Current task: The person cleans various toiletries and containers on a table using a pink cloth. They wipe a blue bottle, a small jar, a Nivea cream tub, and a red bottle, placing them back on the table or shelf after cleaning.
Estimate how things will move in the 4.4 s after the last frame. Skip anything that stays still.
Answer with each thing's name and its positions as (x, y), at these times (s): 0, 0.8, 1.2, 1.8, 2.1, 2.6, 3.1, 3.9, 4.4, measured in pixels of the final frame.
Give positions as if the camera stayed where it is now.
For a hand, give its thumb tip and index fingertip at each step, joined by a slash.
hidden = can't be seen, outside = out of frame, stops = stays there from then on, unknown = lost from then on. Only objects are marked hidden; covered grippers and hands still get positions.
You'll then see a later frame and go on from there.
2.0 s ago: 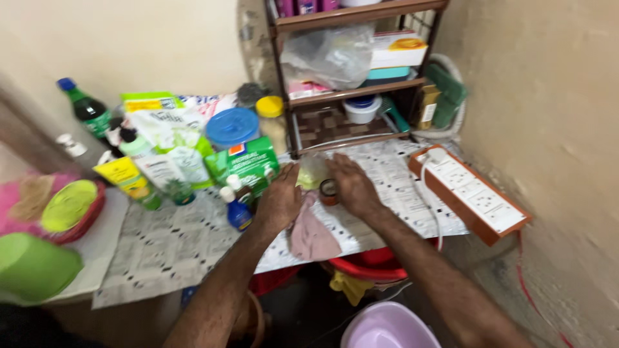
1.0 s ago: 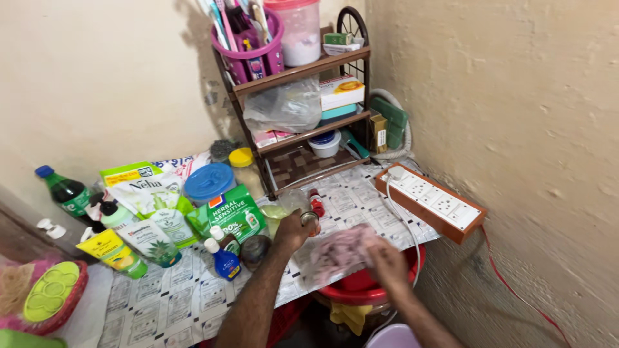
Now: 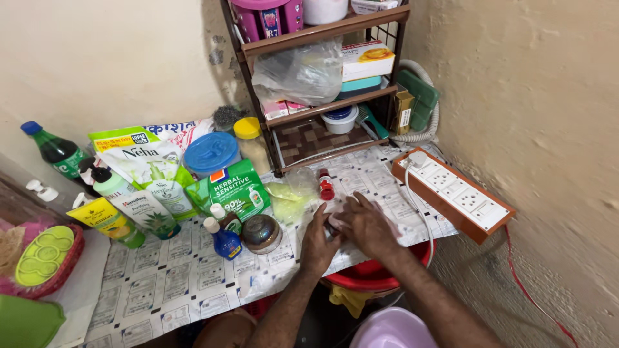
pink cloth: (379, 220) (362, 209) (365, 208) (377, 218) (372, 195) (360, 222) (358, 227) (357, 227) (377, 205)
small orange tin: (331, 228) (336, 223) (354, 228) (350, 209) (365, 216) (331, 168) (359, 124) (357, 137) (357, 137)
left hand: (342, 236)/(323, 202) (347, 234)/(330, 205) (364, 229)/(363, 215) (345, 213)/(348, 203) (372, 224)/(356, 193) (340, 176)/(322, 159) (363, 134)/(352, 118) (333, 198)/(321, 178) (325, 206)/(322, 198)
right hand: (340, 230)/(335, 216) (350, 223)/(346, 211) (367, 215)/(361, 200) (394, 217)/(385, 216) (380, 192)/(369, 195) (374, 197)/(371, 196) (371, 207)/(368, 204) (377, 204)/(369, 203) (406, 199)/(394, 193)

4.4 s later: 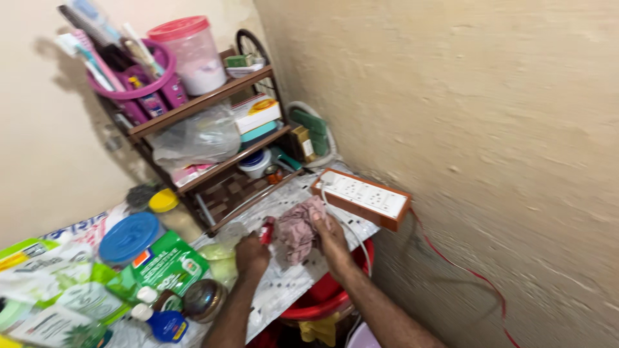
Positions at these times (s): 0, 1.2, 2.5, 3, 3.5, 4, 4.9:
pink cloth: (300, 228) (266, 241) (267, 244) (273, 240) (270, 247) (281, 257) (298, 234)
small red bottle: (266, 231) (249, 271) (251, 275) (258, 275) (249, 279) (254, 249) (228, 180)
left hand: (261, 244)/(257, 238) (267, 270)/(255, 257) (256, 279)/(262, 265) (257, 280)/(269, 268) (265, 280)/(259, 270) (256, 265)/(273, 266) (240, 189)/(229, 186)
right hand: (317, 215)/(311, 213) (256, 240)/(262, 244) (265, 242)/(258, 239) (270, 241)/(263, 241) (277, 239)/(263, 249) (268, 269)/(269, 261) (295, 242)/(294, 239)

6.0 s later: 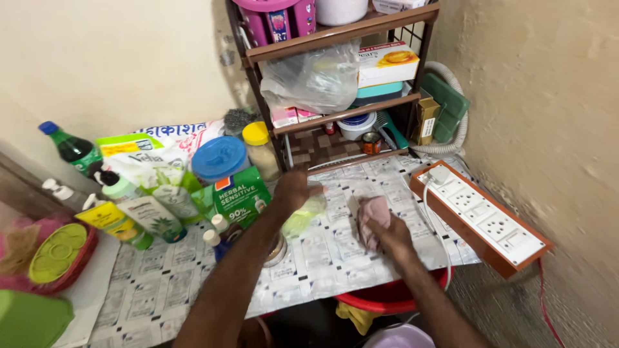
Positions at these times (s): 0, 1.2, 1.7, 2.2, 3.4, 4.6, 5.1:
pink cloth: (372, 218) (392, 205) (336, 229) (332, 253) (376, 226) (363, 199) (391, 236)
small clear plastic box: (313, 198) (309, 229) (323, 243) (324, 244) (319, 160) (328, 149) (328, 149)
left hand: (321, 189)/(308, 167) (299, 232)/(305, 224) (313, 242)/(316, 226) (306, 239)/(310, 221) (310, 170)/(306, 168) (291, 204)/(296, 188) (289, 200)/(290, 198)
right hand: (367, 221)/(369, 217) (387, 214)/(390, 206) (331, 249)/(342, 210) (330, 274)/(329, 252) (391, 213)/(381, 206) (371, 185)/(368, 187) (398, 228)/(397, 227)

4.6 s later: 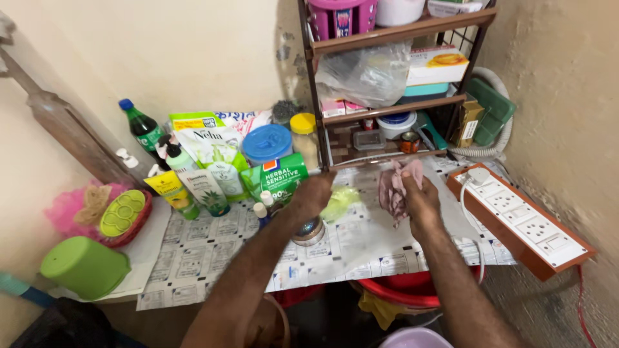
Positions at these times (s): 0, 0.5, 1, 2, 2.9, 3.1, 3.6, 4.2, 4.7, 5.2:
pink cloth: (397, 189) (422, 225) (413, 232) stops
small clear plastic box: (368, 140) (368, 140) (368, 140) (368, 140) (368, 140) (368, 140) (372, 148) (374, 155) hidden hidden
yellow-green plastic packet: (339, 202) (346, 201) (376, 211) (370, 238) (369, 184) (355, 164) hidden hidden hidden hidden
left hand: (327, 189)/(333, 174) (325, 186)/(326, 184) (345, 184)/(349, 181) (343, 211)/(358, 205) (354, 193)/(359, 195) (343, 178)/(347, 187) (350, 166)/(341, 151) (355, 160)/(353, 163) (355, 168)/(354, 167) (355, 169)/(348, 150)
right hand: (407, 174)/(403, 177) (431, 215)/(428, 217) (385, 210)/(425, 171) (391, 209)/(376, 211) (373, 204)/(377, 186) (366, 176)/(366, 168) (346, 138)/(345, 134) (387, 160)/(392, 163) (365, 153)/(356, 143) (358, 144)/(351, 134)

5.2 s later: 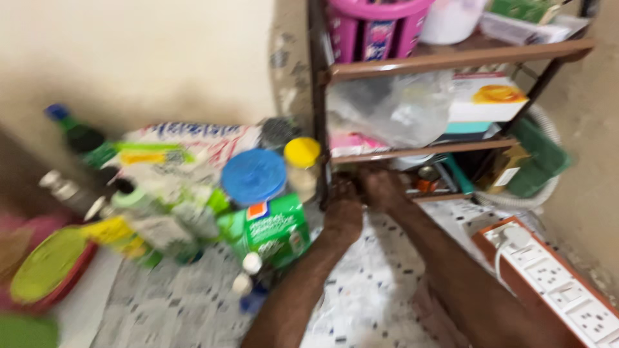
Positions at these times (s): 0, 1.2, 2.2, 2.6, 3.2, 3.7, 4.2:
pink cloth: (433, 314) (433, 314) (433, 314) (419, 299) (324, 260) (346, 287) (366, 315)
small dark round bowl: hidden hidden (320, 281) (329, 273) (321, 288) (325, 280) (327, 291)
small clear glass bowl: hidden hidden (313, 303) (332, 293) hidden hidden (331, 326)
left hand: (355, 206)/(347, 181) (285, 308)/(295, 273) (322, 304)/(306, 266) (342, 302)/(309, 253) (338, 299)/(319, 267) (340, 301)/(315, 264) (324, 306)/(321, 263)
right hand: (362, 179)/(354, 165) (291, 304)/(293, 266) (321, 310)/(324, 271) (423, 339)/(427, 306) (313, 284)/(322, 257) (340, 322)/(343, 285) outside/(371, 331)

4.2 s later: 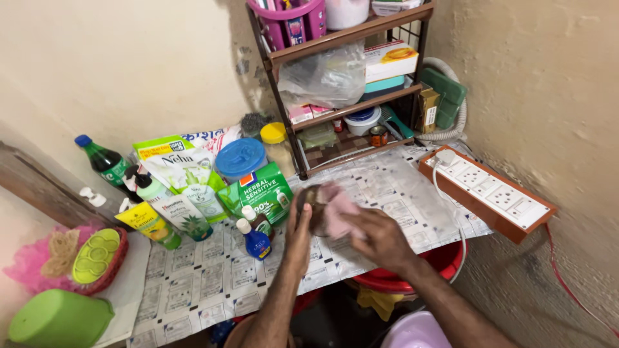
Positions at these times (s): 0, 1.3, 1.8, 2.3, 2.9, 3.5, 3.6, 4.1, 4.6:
pink cloth: (339, 212) (382, 191) (361, 186) (325, 197) (311, 207) (348, 185) (337, 194) (363, 199) (345, 223)
small dark round bowl: (310, 203) (374, 210) stops
small clear glass bowl: (315, 220) hidden (318, 199) (323, 195) (323, 200) (338, 207) (329, 204) (332, 195) (309, 189)
left hand: (307, 206)/(304, 190) (347, 209)/(335, 184) (311, 186)/(321, 192) (299, 194)/(318, 189) (298, 196)/(318, 190) (365, 229)/(311, 176) (367, 224)/(304, 172) (307, 193)/(318, 179) (283, 194)/(304, 185)
right hand: (348, 233)/(340, 212) (381, 209)/(379, 189) (358, 202)/(353, 185) (329, 221)/(316, 207) (331, 213)/(320, 198) (348, 183)/(345, 179) (338, 210)/(335, 193) (378, 175)/(355, 181) (352, 211)/(341, 213)

